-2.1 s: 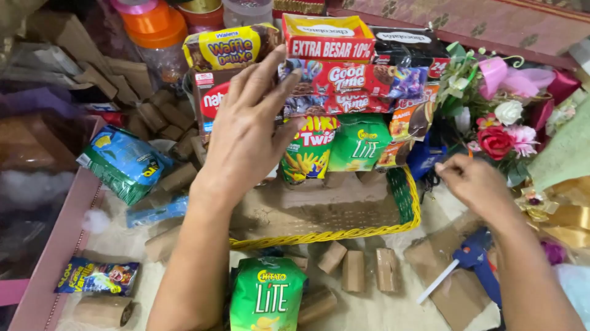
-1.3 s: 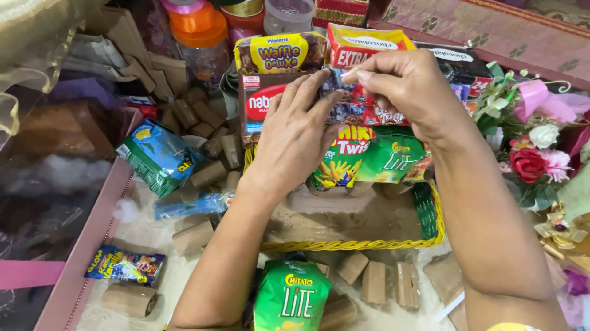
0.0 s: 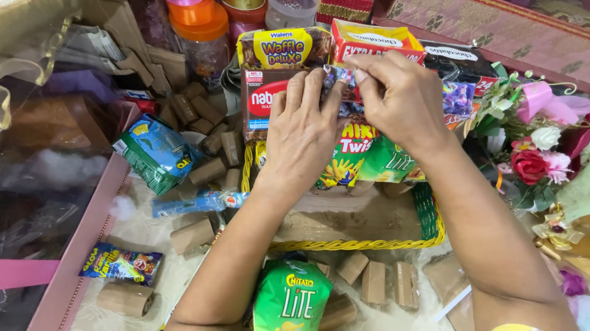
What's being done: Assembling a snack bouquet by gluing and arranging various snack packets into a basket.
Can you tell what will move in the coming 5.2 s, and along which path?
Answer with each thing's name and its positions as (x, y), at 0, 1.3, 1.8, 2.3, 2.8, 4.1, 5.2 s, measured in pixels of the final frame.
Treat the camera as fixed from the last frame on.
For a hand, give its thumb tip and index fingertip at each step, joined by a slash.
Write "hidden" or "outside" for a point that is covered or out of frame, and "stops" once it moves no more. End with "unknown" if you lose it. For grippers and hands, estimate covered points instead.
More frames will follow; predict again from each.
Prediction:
strip of clear tape: hidden hidden hidden hidden (464, 170) (460, 171) (461, 141)
left hand: (347, 118)/(340, 81) (343, 120)/(337, 75) (328, 116)/(334, 75) (337, 118)/(339, 80) (339, 123)/(345, 87) (335, 127)/(340, 88) (383, 136)/(393, 102)
right hand: (361, 69)/(348, 59) (496, 95)/(485, 80) (459, 154)/(468, 182) (466, 153)/(463, 160) (464, 175)/(465, 181) (459, 177)/(458, 187) (474, 146)/(467, 131)

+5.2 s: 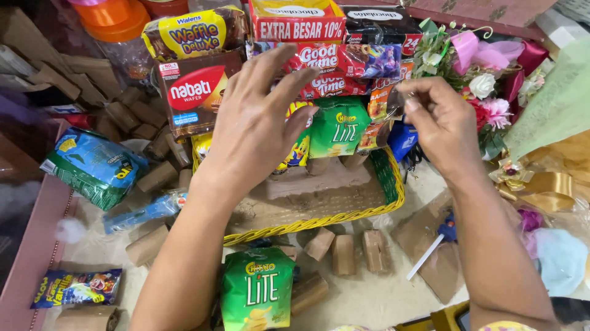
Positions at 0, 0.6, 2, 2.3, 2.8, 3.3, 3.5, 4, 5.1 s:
strip of clear tape: (396, 101) (344, 86) (332, 91) (333, 92) hidden hidden hidden hidden hidden
left hand: (310, 108)/(311, 70) (314, 59)/(321, 47) (331, 49)/(329, 46) (333, 46)/(330, 45) (331, 46)/(328, 54) (331, 69)/(328, 40) (300, 103)/(305, 65) (277, 127)/(275, 91) (268, 124)/(268, 87)
right hand: (408, 103)/(400, 90) (347, 93)/(368, 82) (342, 94)/(334, 85) (349, 94)/(332, 83) (361, 102)/(349, 95) (416, 119)/(423, 127) (414, 117)/(425, 120) (422, 117)/(422, 129) (413, 143)/(413, 145)

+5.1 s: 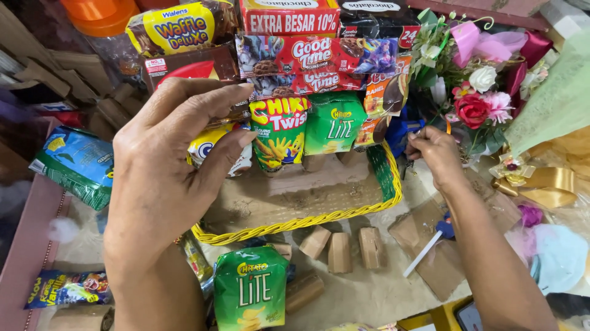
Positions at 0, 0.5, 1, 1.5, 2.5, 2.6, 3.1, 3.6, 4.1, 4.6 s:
strip of clear tape: (412, 128) (412, 128) (399, 133) (380, 140) (224, 62) (226, 60) (228, 57) (229, 57) hidden hidden
left hand: (247, 127)/(246, 89) (256, 134)/(251, 91) (251, 133)/(245, 91) (230, 115)/(226, 82) (241, 92)/(190, 29) (229, 88)/(195, 31) (217, 79)/(201, 31) (213, 76)/(203, 32) (224, 82)/(195, 34) (245, 87)/(239, 47)
right hand: (409, 140)/(409, 142) (410, 138)/(412, 144) (416, 139)/(413, 144) (388, 146)/(391, 152) (251, 90)/(214, 40) (251, 83)/(205, 31) (255, 68)/(230, 36) (240, 69)/(257, 32) (261, 83)/(243, 33) (418, 125)/(427, 116)

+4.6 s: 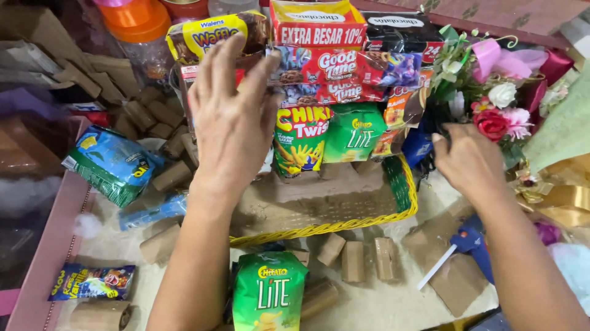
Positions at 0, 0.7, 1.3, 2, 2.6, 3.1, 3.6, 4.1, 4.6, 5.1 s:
strip of clear tape: hidden hidden (433, 134) (431, 136) (429, 137) (430, 138) (423, 137) (411, 135) (426, 94) (350, 153)
left hand: (274, 92)/(272, 54) (285, 118)/(298, 95) (281, 120)/(296, 94) (283, 120)/(297, 93) (282, 120)/(296, 93) (280, 121)/(296, 94) (280, 121)/(293, 93) (299, 118)/(308, 83) (299, 116)/(307, 82) (345, 153)/(334, 144)
right hand: (436, 135)/(445, 126) (430, 125)/(430, 131) (436, 138)/(440, 146) (431, 146)/(432, 147) (425, 147)/(425, 151) (426, 149)/(430, 154) (432, 154)/(429, 158) (414, 147)/(418, 148) (434, 98)/(430, 80) (359, 158)/(343, 147)

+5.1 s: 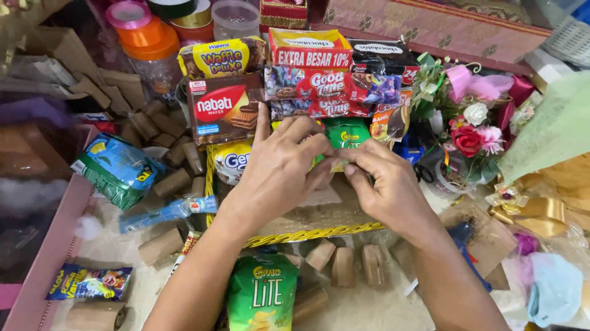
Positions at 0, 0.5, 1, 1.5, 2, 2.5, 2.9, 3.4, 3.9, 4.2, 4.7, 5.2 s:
strip of clear tape: (339, 160) (342, 154) (344, 152) (347, 149) (435, 189) (468, 229) (451, 233) (441, 215) (356, 73) (348, 69) (355, 83) (345, 74)
left hand: (335, 160)/(326, 152) (338, 154)/(330, 157) (319, 145)/(318, 142) (313, 133)/(315, 91) (288, 56)/(290, 43) (284, 50)/(288, 51) (339, 57)/(340, 40) (341, 54)/(345, 25) (355, 83)/(348, 49) (340, 53)/(340, 53) (354, 59)/(355, 60) (333, 53)/(333, 53)
right hand: (347, 165)/(334, 156) (349, 158)/(353, 159) (379, 135)/(371, 125) (350, 150)/(352, 159) (444, 196)/(434, 193) (486, 228)/(472, 223) (467, 229)/(453, 228) (449, 215)/(437, 218) (355, 97)/(353, 90) (348, 96)/(340, 88) (354, 111)/(343, 111) (366, 122)/(356, 119)

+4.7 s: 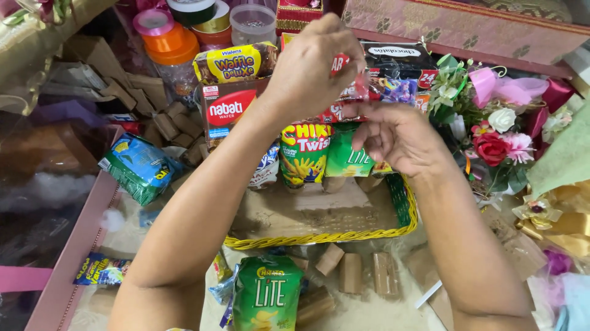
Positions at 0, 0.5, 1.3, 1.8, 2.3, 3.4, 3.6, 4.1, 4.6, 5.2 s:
green Chitato Lite chip bag: (267, 295) (267, 295) (267, 295) (267, 295) (267, 295) (267, 295) (267, 295) (267, 295) (271, 295) (178, 249)
strip of clear tape: (360, 87) (352, 78) (345, 75) hidden hidden hidden hidden hidden hidden hidden
left hand: (357, 63)/(358, 64) (339, 56)/(339, 57) (336, 60)/(331, 63) (330, 59)/(330, 60) (335, 61)/(339, 51) (290, 154)/(294, 131) (282, 159)/(289, 133) (248, 316)/(243, 248) outside/(242, 276) (175, 286)/(118, 248)
right hand: (360, 115)/(349, 115) (372, 127)/(362, 123) (343, 93)/(343, 76) (343, 93)/(341, 72) (346, 98)/(342, 75) (351, 148)/(351, 123) (362, 157)/(362, 133) (384, 288)/(366, 249) (302, 306)/(291, 263) (311, 283)/(302, 252)

